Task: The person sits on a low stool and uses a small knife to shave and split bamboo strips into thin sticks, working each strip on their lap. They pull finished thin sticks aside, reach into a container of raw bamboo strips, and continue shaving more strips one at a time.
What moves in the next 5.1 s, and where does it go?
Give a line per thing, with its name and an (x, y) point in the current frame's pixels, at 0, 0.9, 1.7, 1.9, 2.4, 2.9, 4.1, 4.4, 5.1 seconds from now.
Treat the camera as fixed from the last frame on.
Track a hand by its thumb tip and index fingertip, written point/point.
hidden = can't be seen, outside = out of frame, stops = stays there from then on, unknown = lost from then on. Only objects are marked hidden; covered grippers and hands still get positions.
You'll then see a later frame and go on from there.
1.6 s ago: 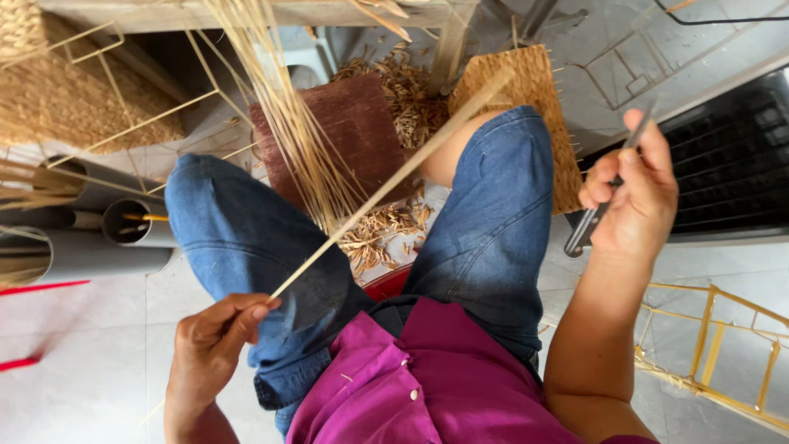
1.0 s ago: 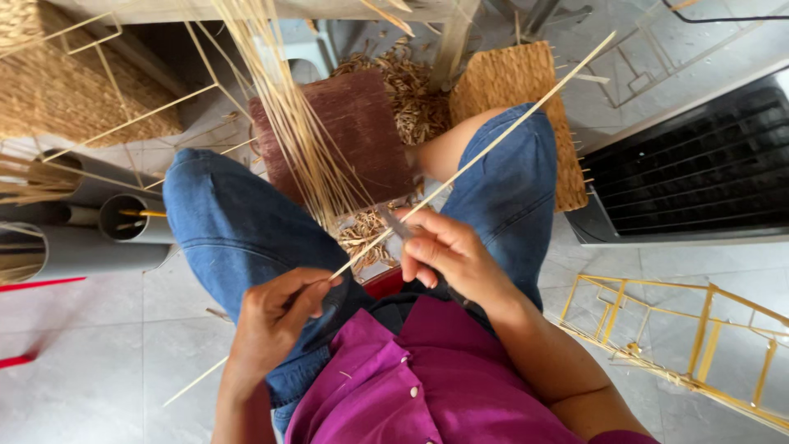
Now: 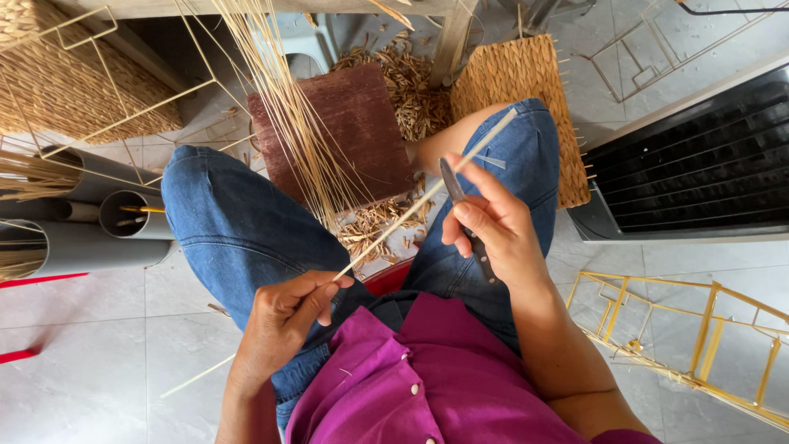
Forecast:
small black-handled knife: (467, 218) (483, 234) (536, 186) (528, 193) (456, 225) (519, 204) (460, 239) (396, 281) (398, 243)
long thin bamboo strip: (351, 265) (369, 257) (361, 271) (345, 259) (374, 247) (363, 245) (453, 205) (378, 229) (247, 252)
left hand: (334, 288)/(347, 282) (349, 281)/(364, 272) (332, 295)/(346, 296) (328, 286)/(343, 283) (333, 283)/(344, 278) (353, 255)/(354, 244) (213, 272)/(201, 255) (380, 232)/(361, 189) (265, 225)/(255, 188)
right hand: (462, 206)/(459, 161) (478, 215)/(473, 165) (541, 165)/(530, 133) (526, 177)/(515, 136) (451, 210)/(430, 194) (523, 178)/(508, 154) (470, 197)/(456, 203) (361, 262)/(369, 274) (397, 244)/(381, 221)

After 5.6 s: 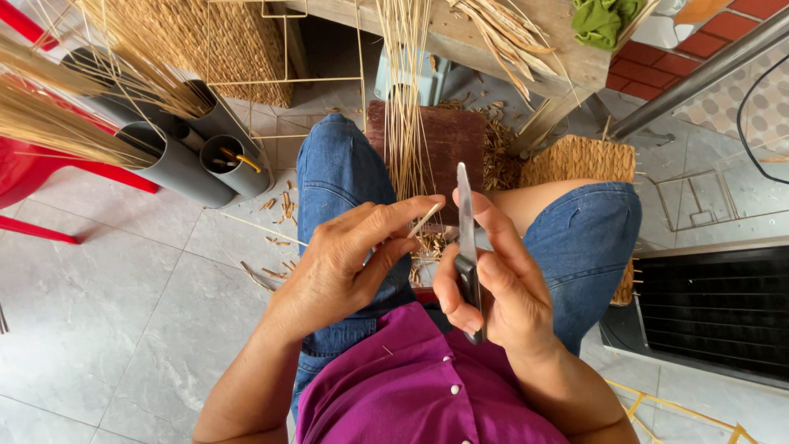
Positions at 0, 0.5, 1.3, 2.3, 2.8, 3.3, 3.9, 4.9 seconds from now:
small black-handled knife: (467, 253) (462, 262) (460, 266) (436, 245) (401, 264) (456, 228) (498, 211) (538, 244)
long thin bamboo strip: (376, 247) (382, 255) (381, 254) (383, 226) (400, 182) (378, 144) (431, 196) (408, 262)
left hand: (414, 248)/(431, 197) (420, 258)/(437, 209) (418, 244)/(440, 207) (406, 217)/(397, 175) (476, 106)/(465, 95) (453, 12)/(463, 13) (524, 115)/(520, 113) (415, 258)/(419, 256)
right hand: (492, 260)/(465, 198) (490, 261)/(460, 206) (486, 266)/(459, 212) (455, 236)/(424, 196) (401, 235)/(378, 221) (452, 215)/(419, 193) (472, 206)/(478, 209) (541, 232)/(543, 196)

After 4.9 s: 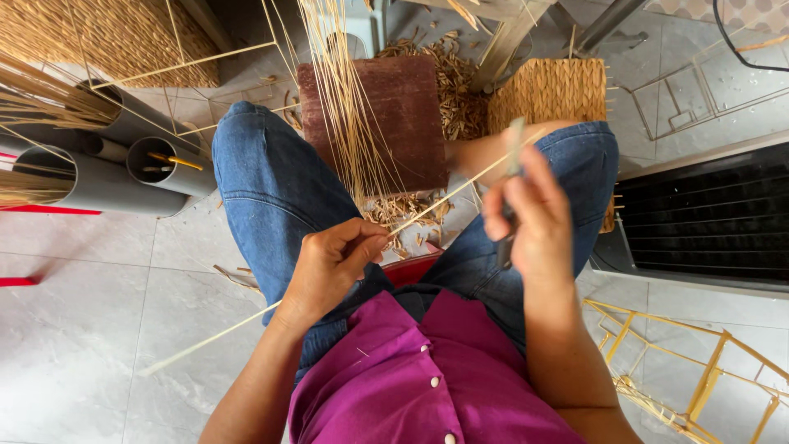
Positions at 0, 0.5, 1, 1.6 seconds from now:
small black-handled knife: (509, 197) (481, 214) (466, 230) (425, 252)
long thin bamboo strip: (376, 243) (384, 243) (391, 230) (430, 214)
left hand: (382, 238)/(388, 234) (371, 250)/(376, 248) (376, 243)/(387, 230) (380, 246)/(387, 243)
right hand: (510, 185)/(507, 143) (482, 203)/(469, 183) (482, 218)/(472, 181) (426, 244)/(413, 221)

